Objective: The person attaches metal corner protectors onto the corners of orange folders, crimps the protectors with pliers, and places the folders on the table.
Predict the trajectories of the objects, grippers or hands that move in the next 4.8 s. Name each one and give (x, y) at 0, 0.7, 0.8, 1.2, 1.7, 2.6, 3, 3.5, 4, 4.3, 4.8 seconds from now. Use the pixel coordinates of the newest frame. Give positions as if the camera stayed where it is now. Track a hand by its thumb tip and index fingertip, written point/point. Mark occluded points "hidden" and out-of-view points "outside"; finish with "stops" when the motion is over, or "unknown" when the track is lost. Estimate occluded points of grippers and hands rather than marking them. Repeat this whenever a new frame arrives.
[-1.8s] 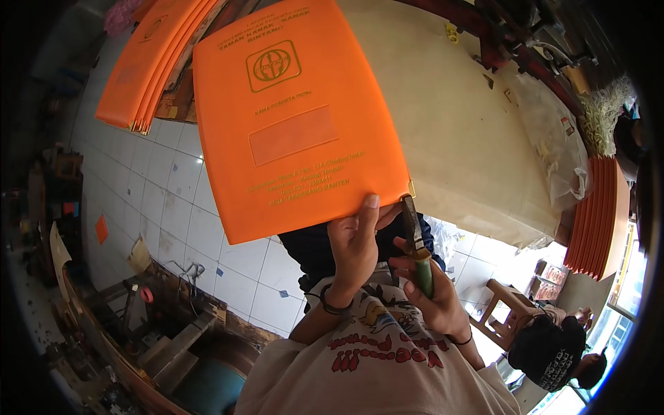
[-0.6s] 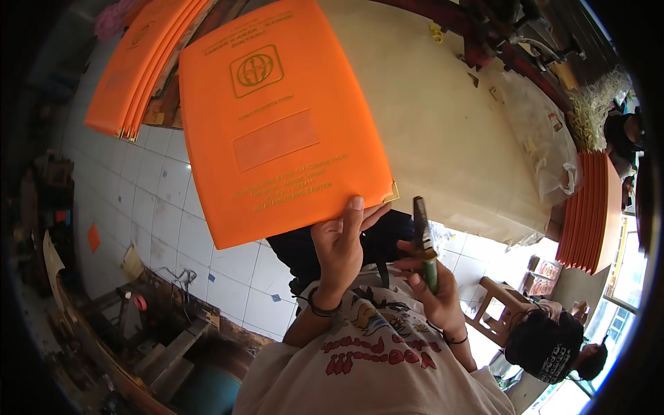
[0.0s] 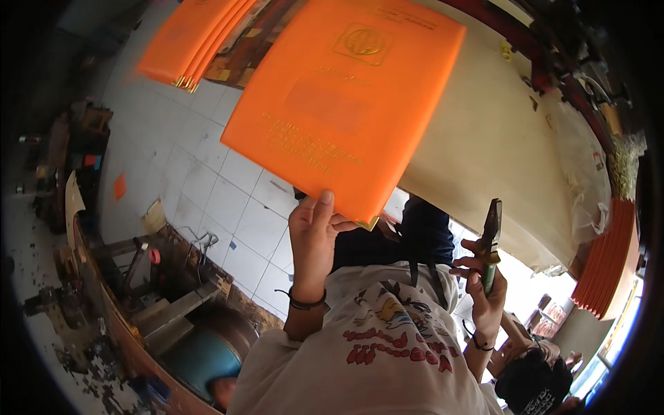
orange folder with gold print: (340, 102) (323, 102) (321, 101) (314, 109) stops
green-handled pliers: (490, 249) (439, 242) (430, 248) (379, 263) (380, 257) (379, 255) (375, 253) (380, 255) (384, 253) (386, 254) (377, 251)
left hand: (327, 196)/(343, 183) (309, 201)/(303, 176) (308, 209)/(292, 175) (341, 235)/(296, 186) (338, 226)/(303, 187) (331, 220)/(306, 187) (328, 214)/(304, 182) (327, 211)/(306, 181) (327, 210)/(306, 181) (334, 214)/(305, 182) (341, 216)/(304, 181)
right hand: (472, 272)/(462, 262) (427, 268)/(422, 258) (414, 270)/(407, 263) (383, 293)/(366, 276) (379, 293)/(366, 273) (376, 295)/(370, 276) (369, 292)/(366, 271) (371, 295)/(379, 267) (372, 296)/(382, 267) (383, 291)/(385, 273) (371, 291)/(364, 262)

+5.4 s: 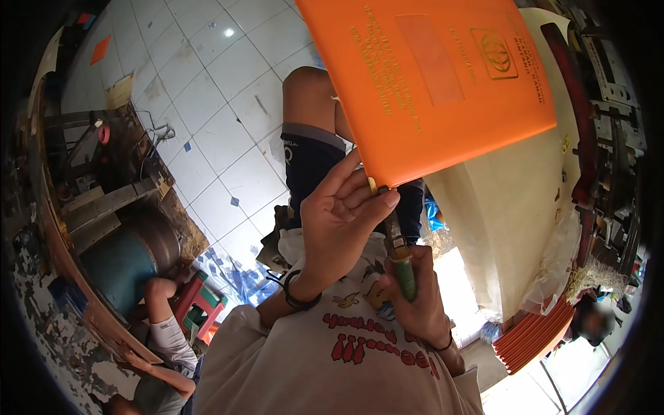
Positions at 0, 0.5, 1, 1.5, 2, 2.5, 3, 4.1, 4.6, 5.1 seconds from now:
green-handled pliers: (399, 250) (399, 250) (403, 249) (405, 246) (403, 247) (402, 249) (408, 251) (403, 246) (406, 250) (424, 259)
left hand: (392, 196)/(367, 143) (393, 208)/(363, 144) (401, 209)/(366, 144) (395, 199)/(367, 144) (398, 193)/(366, 140) (400, 208)/(364, 142) (406, 214)/(365, 141) (399, 200)/(364, 140) (379, 207)/(361, 138) (385, 193)/(357, 133)
right hand: (378, 281)/(399, 262) (380, 288)/(385, 268) (386, 287)/(379, 260) (388, 276)/(403, 245) (384, 273)/(394, 248) (384, 284)/(387, 262) (389, 290)/(389, 255) (386, 274)/(398, 249) (396, 286)/(393, 247) (417, 292)/(413, 265)

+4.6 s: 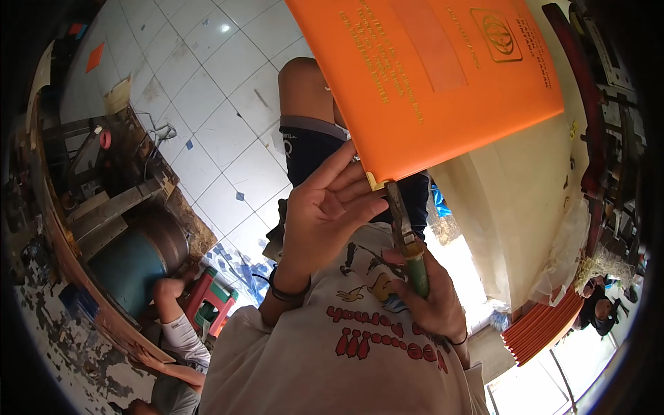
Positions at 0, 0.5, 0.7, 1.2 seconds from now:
green-handled pliers: (411, 244) (429, 253) (429, 252) (415, 249)
left hand: (380, 202)/(357, 131) (386, 187)/(352, 125) (387, 188)/(368, 137) (375, 196)/(371, 140)
right hand: (401, 281)/(396, 242) (422, 287)/(418, 259) (424, 290)/(420, 247) (407, 286)/(406, 240)

